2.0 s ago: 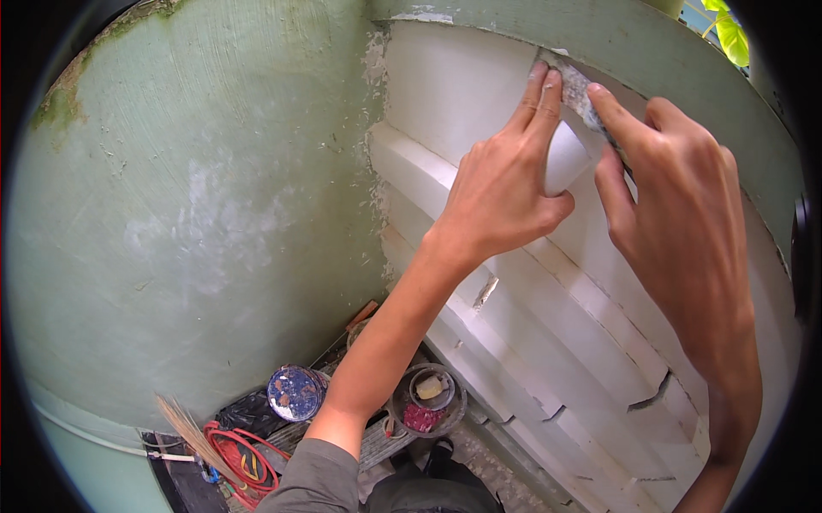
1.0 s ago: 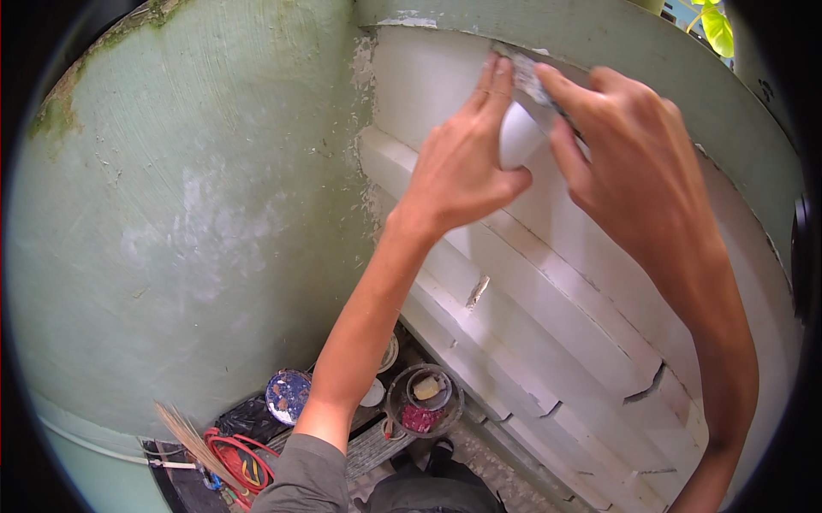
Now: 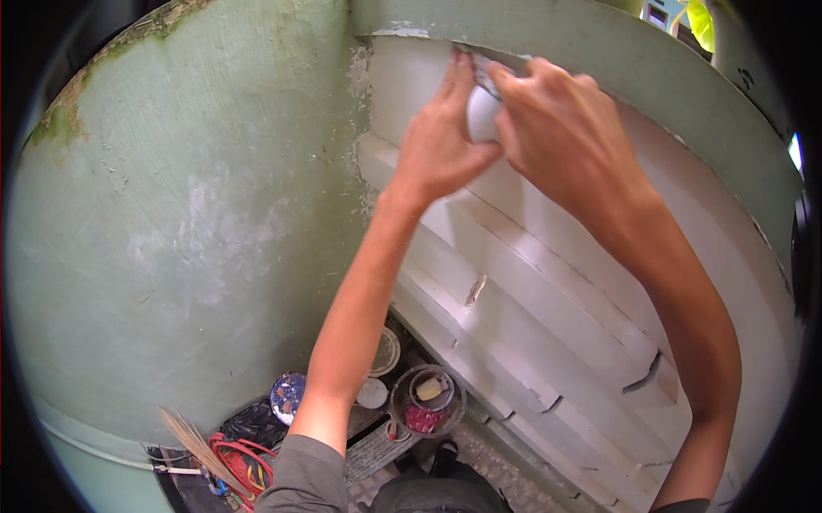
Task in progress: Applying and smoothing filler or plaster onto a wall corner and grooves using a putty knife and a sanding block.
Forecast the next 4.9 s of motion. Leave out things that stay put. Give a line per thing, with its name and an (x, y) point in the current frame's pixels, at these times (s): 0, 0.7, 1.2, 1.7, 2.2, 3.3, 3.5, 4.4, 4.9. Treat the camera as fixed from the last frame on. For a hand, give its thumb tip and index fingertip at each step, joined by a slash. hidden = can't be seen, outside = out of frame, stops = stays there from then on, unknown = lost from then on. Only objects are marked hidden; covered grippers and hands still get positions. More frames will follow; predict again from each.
metal putty knife with dark handle: (496, 85) (615, 281) (656, 288) (662, 324) (655, 336) (652, 350) (654, 347) (686, 232) (667, 177)
white sanding block: (479, 114) (420, 62) (585, 137) (578, 135) (556, 111) (523, 108) (584, 124) (514, 196) (607, 211)
left hand: (488, 142)/(463, 57) (404, 44)/(372, 54) (579, 112)/(536, 105) (566, 104)/(530, 102) (521, 84)/(477, 74) (508, 99)/(475, 96) (551, 100)/(514, 92) (496, 164)/(470, 143) (606, 231)/(603, 116)
right hand: (520, 115)/(501, 72) (619, 337)/(636, 281) (654, 350)/(663, 304) (660, 389)/(669, 341) (657, 397)/(658, 346) (650, 416)/(670, 353) (652, 414)/(671, 352) (694, 292)/(703, 233) (694, 225)/(680, 160)

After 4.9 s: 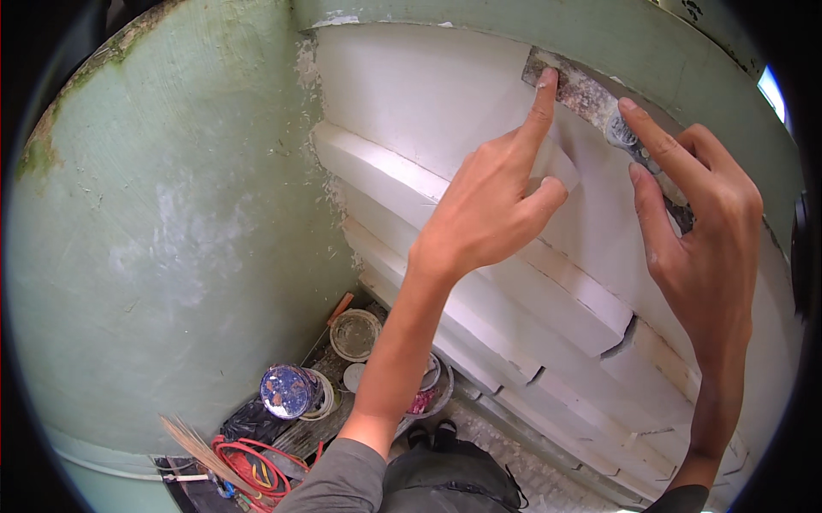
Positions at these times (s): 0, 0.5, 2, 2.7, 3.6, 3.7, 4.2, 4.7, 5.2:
white sanding block: (550, 168) (557, 166) (555, 175) (554, 172) (570, 171) (570, 172) (570, 172) (556, 163) (557, 171)
left hand: (551, 189)/(536, 70) (553, 187)/(537, 66) (554, 191)/(520, 70) (554, 186)/(527, 68) (571, 191)/(536, 75) (570, 193)/(537, 79) (567, 187)/(530, 74) (557, 186)/(531, 77) (551, 183)/(520, 75)
right hand: (652, 174)/(623, 102) (658, 187)/(628, 114) (643, 171)/(600, 99) (656, 180)/(622, 106) (666, 179)/(636, 104) (665, 179)/(635, 105) (659, 173)/(628, 102) (663, 172)/(628, 97) (640, 164)/(608, 92)

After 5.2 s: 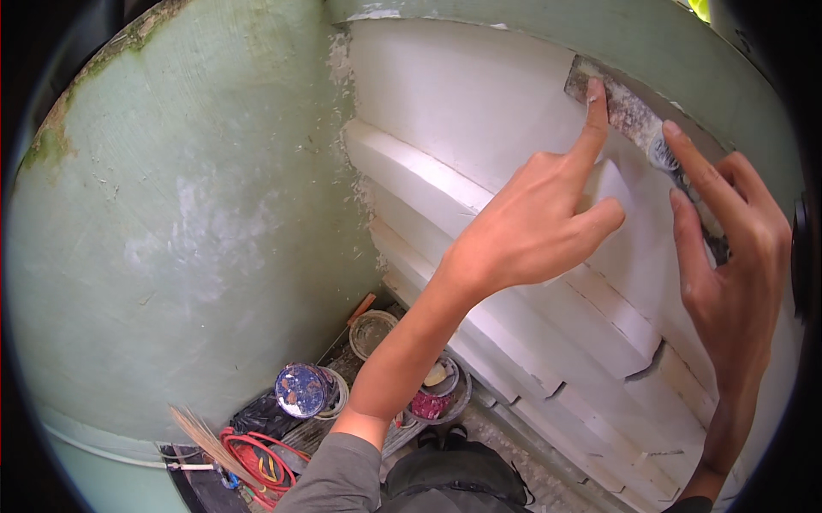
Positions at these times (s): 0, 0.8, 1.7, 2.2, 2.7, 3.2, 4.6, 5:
metal putty knife with dark handle: (652, 141) (599, 99) (590, 109) (676, 254) (683, 344) (697, 331) (702, 343) (703, 346)
white sanding block: (601, 190) (567, 151) (551, 153) (480, 82) (568, 96) (537, 87) (643, 142) (581, 101)
left hand: (596, 202)/(567, 86) (570, 173)/(535, 74) (552, 163)/(515, 64) (442, 48)/(433, 54) (536, 59)/(497, 55) (517, 72)/(482, 73) (586, 100)/(553, 89) (551, 84)/(515, 79)
right hand: (684, 189)/(659, 113) (656, 158)/(618, 87) (622, 152)/(595, 87) (682, 333)/(704, 258) (662, 409)/(697, 357) (690, 381)/(714, 335) (691, 390)/(714, 347) (692, 395)/(715, 348)

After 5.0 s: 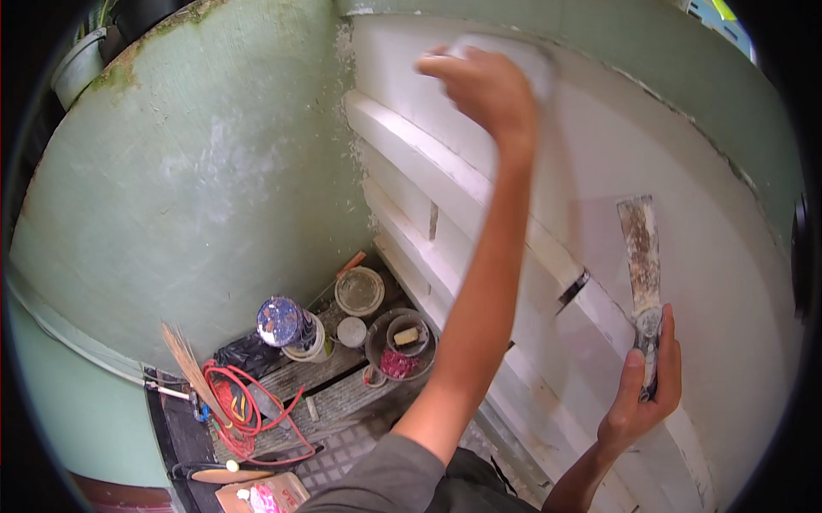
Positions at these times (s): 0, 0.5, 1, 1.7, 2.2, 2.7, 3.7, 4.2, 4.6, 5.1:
metal putty knife with dark handle: (646, 300) (649, 302) (662, 306) (681, 293) (701, 213) (696, 196) (687, 184) (686, 183) (652, 148) (672, 164)
white sanding block: (505, 67) (544, 78) (585, 109) (523, 232) (615, 265) (632, 243) (619, 233) (615, 232) (596, 204) (601, 214)
left hand: (475, 54)/(453, 54) (508, 59)/(483, 57) (540, 74)/(515, 70) (524, 181)/(530, 160) (613, 276)/(656, 158) (628, 252)/(652, 128) (614, 243)/(641, 117) (609, 240)/(639, 117) (594, 221)/(615, 101) (598, 228)/(623, 104)
right hand: (633, 355)/(664, 308) (637, 358)/(670, 310) (641, 362)/(672, 318) (675, 358)/(703, 300) (715, 281)/(717, 212) (718, 257)/(710, 188) (717, 245)/(702, 171) (715, 244)/(698, 170) (692, 207)/(667, 137) (707, 219)/(684, 149)

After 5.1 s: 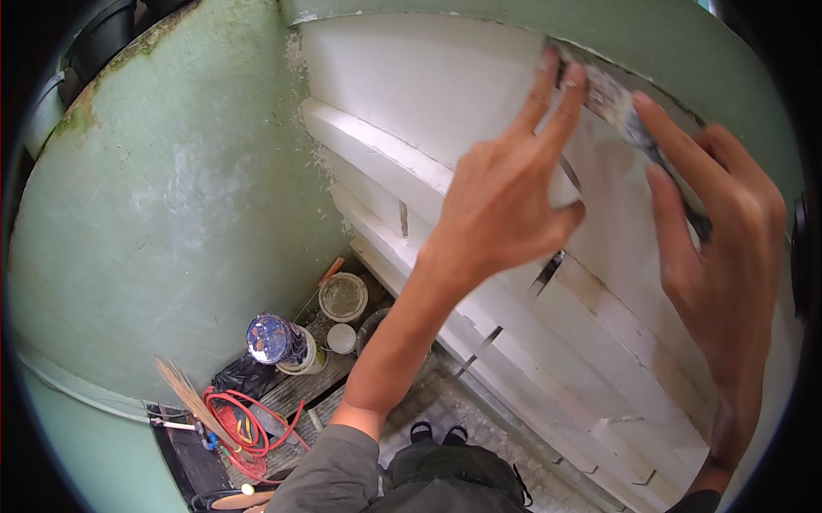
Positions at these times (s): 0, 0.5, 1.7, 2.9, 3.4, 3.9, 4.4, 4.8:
metal putty knife with dark handle: (629, 123) (612, 115) (683, 183) (678, 168) (658, 147) (680, 168) (649, 144) (648, 145)
white sanding block: (559, 186) (550, 178) (614, 236) (615, 229) (599, 211) (617, 228) (595, 206) (588, 208)
left hand: (558, 201)/(568, 68) (550, 190)/(557, 62) (606, 252)/(639, 111) (608, 242)/(628, 104) (597, 230)/(620, 91) (609, 243)/(628, 101) (598, 229)/(612, 85) (589, 225)/(601, 86)
right hand: (676, 177)/(641, 105) (652, 167)/(618, 95) (715, 247)/(701, 168) (707, 219)/(687, 146) (708, 216)/(684, 139) (711, 229)/(693, 156) (695, 213)/(672, 137) (686, 210)/(662, 134)

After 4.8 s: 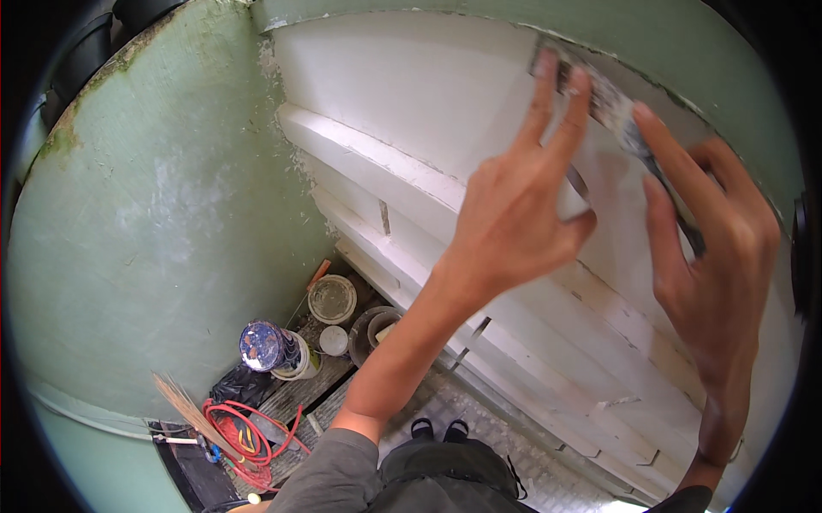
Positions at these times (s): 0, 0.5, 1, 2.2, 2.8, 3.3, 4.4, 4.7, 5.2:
metal putty knife with dark handle: (625, 126) (601, 104) (582, 98) (685, 171) (673, 144) (689, 165) (678, 148) (685, 154) (660, 130)
white sanding block: (569, 194) (546, 174) (538, 169) (630, 235) (613, 212) (621, 231) (611, 220) (621, 228) (601, 202)
left hand: (572, 210)/(574, 71) (552, 193)/(549, 55) (544, 189)/(541, 53) (622, 236)/(631, 111) (609, 223)/(615, 92) (608, 232)/(624, 100) (601, 226)/(621, 97) (608, 232)/(628, 103) (591, 217)/(606, 87)
right hand: (670, 189)/(637, 113) (654, 161)/(611, 86) (642, 162)/(601, 88) (715, 220)/(696, 153) (712, 202)/(688, 146) (718, 211)/(696, 156) (716, 201)/(691, 145) (722, 209)/(696, 152) (706, 182)/(677, 124)

